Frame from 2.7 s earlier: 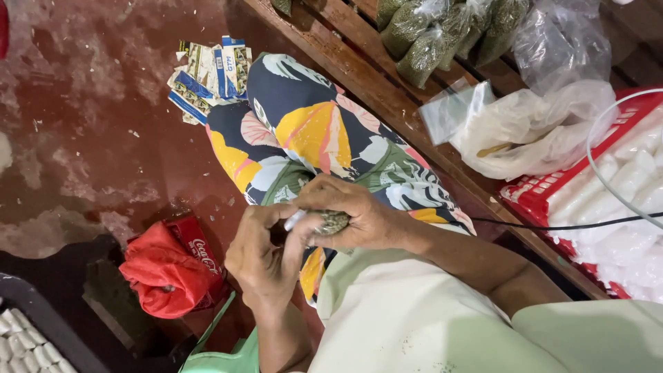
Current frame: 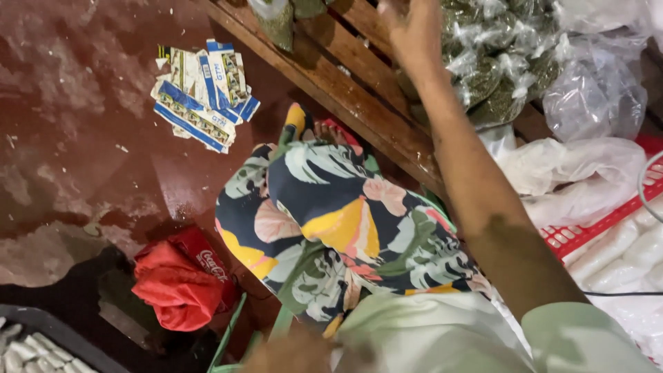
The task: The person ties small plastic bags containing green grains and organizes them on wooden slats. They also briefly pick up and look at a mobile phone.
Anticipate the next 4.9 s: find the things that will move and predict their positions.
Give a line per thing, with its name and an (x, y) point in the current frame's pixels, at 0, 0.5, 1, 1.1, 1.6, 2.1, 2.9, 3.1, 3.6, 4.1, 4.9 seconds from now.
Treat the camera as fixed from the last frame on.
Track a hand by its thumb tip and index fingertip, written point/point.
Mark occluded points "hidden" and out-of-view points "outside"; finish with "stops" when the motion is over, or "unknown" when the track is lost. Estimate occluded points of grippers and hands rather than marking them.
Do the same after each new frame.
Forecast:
small bag of green grains: hidden hidden outside outside (347, 365) (345, 340) (348, 363) (350, 350) outside (341, 339) outside

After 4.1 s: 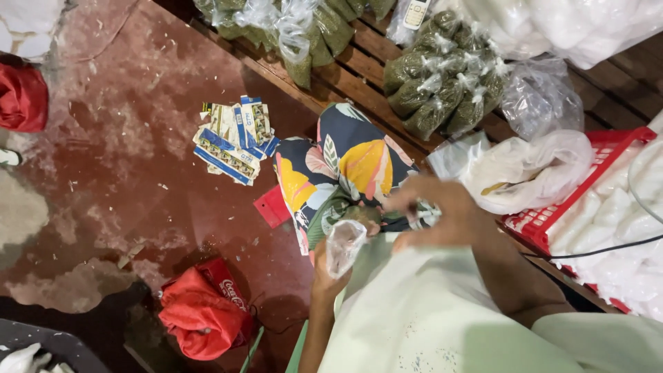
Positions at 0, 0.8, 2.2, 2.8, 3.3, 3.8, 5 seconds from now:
small bag of green grains: (352, 234) (338, 257) (370, 260) (351, 278) (326, 229) (310, 322) (352, 205)
left hand: (372, 241)/(377, 235) (342, 264)/(341, 251) (345, 262)/(352, 260) (321, 285)/(321, 297) (373, 279)/(383, 287) (346, 272)/(369, 257) (369, 215)/(362, 219)
right hand: (392, 248)/(390, 215) (365, 246)/(343, 248) (364, 276)/(377, 268) (361, 271)/(364, 265) (339, 260)/(335, 261) (375, 311)/(367, 318) (367, 201)/(366, 192)

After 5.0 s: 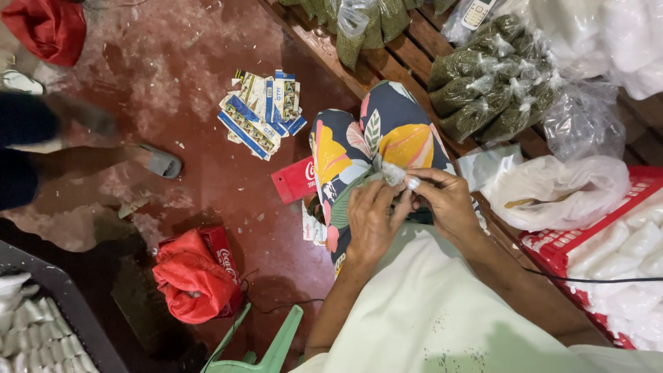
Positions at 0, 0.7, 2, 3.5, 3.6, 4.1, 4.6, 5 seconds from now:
small bag of green grains: (393, 179) (385, 178) (384, 174) (486, 133) (476, 133) stops
stack of empty clear plastic bags: (488, 166) (488, 166) (488, 166) (488, 166) (488, 166) (494, 148) (493, 154) (491, 159)
left hand: (411, 191)/(403, 192) (387, 183)/(382, 188) (389, 177)/(385, 174) (370, 146)/(368, 146) stops
right hand: (406, 180)/(406, 171) (397, 184)/(396, 176) (389, 178)/(392, 152) (486, 118)/(509, 122) (484, 118)/(504, 118) (464, 162)/(497, 152) (459, 172)/(496, 153) (476, 172)/(492, 153)

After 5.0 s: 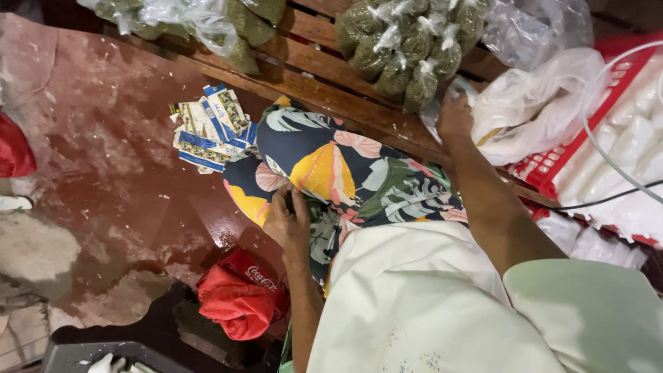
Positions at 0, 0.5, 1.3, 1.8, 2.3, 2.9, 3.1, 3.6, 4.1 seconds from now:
stack of empty clear plastic bags: (445, 106) (451, 100) (446, 102) (443, 113) (457, 127) (461, 132) (459, 129) (450, 136) (486, 140)
white plastic bag: (536, 107) (536, 107) (536, 107) (536, 107) (536, 107) (544, 99) stops
right hand: (439, 119)/(449, 91) (440, 127)/(450, 113) (426, 124)/(472, 81) (451, 117)/(453, 111) (459, 133)/(460, 128) (477, 137)/(477, 108) (471, 117)/(477, 105) (464, 129)/(462, 123) (488, 143)/(501, 119)

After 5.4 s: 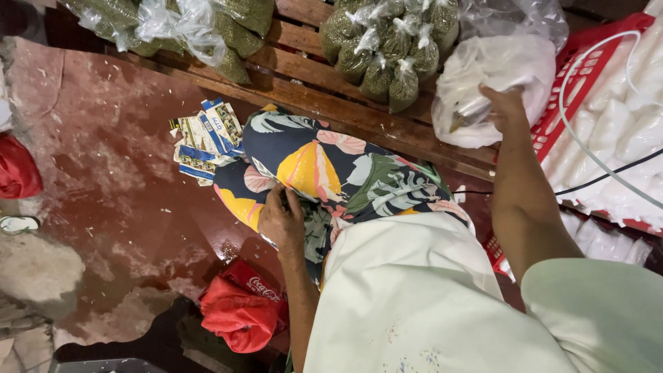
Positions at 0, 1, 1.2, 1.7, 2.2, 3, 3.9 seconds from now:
small bag of green grains: (224, 60) (224, 60) (224, 60) (224, 60) (224, 60) (225, 55) (201, 150)
left hand: (287, 188)/(283, 187) (288, 186)/(283, 186) (287, 187)/(282, 186) (281, 188)/(278, 187) (221, 105)/(214, 95) (223, 48)/(195, 60) (188, 176)/(174, 154)
right hand: (476, 82)/(518, 85) (487, 108)/(501, 90) (471, 105)/(496, 79) (472, 82)/(502, 59) (438, 127)/(443, 109) (412, 149)/(409, 134) (303, 156)/(291, 128)

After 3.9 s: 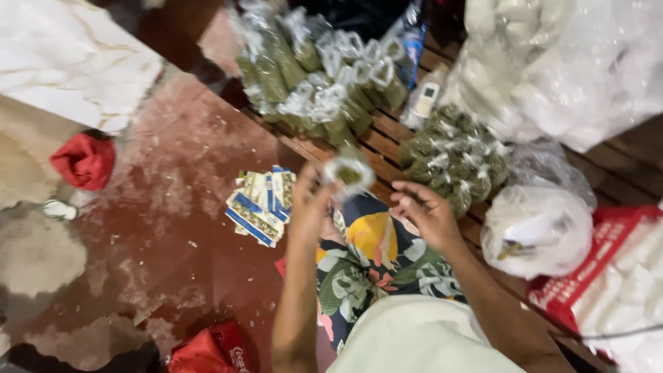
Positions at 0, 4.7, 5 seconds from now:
small bag of green grains: (348, 173) (368, 341) (362, 313)
left hand: (340, 183)/(336, 168) outside/(387, 356) (383, 355)/(386, 307)
right hand: (403, 205)/(398, 185) (372, 334)/(348, 315) (385, 335)/(379, 329)

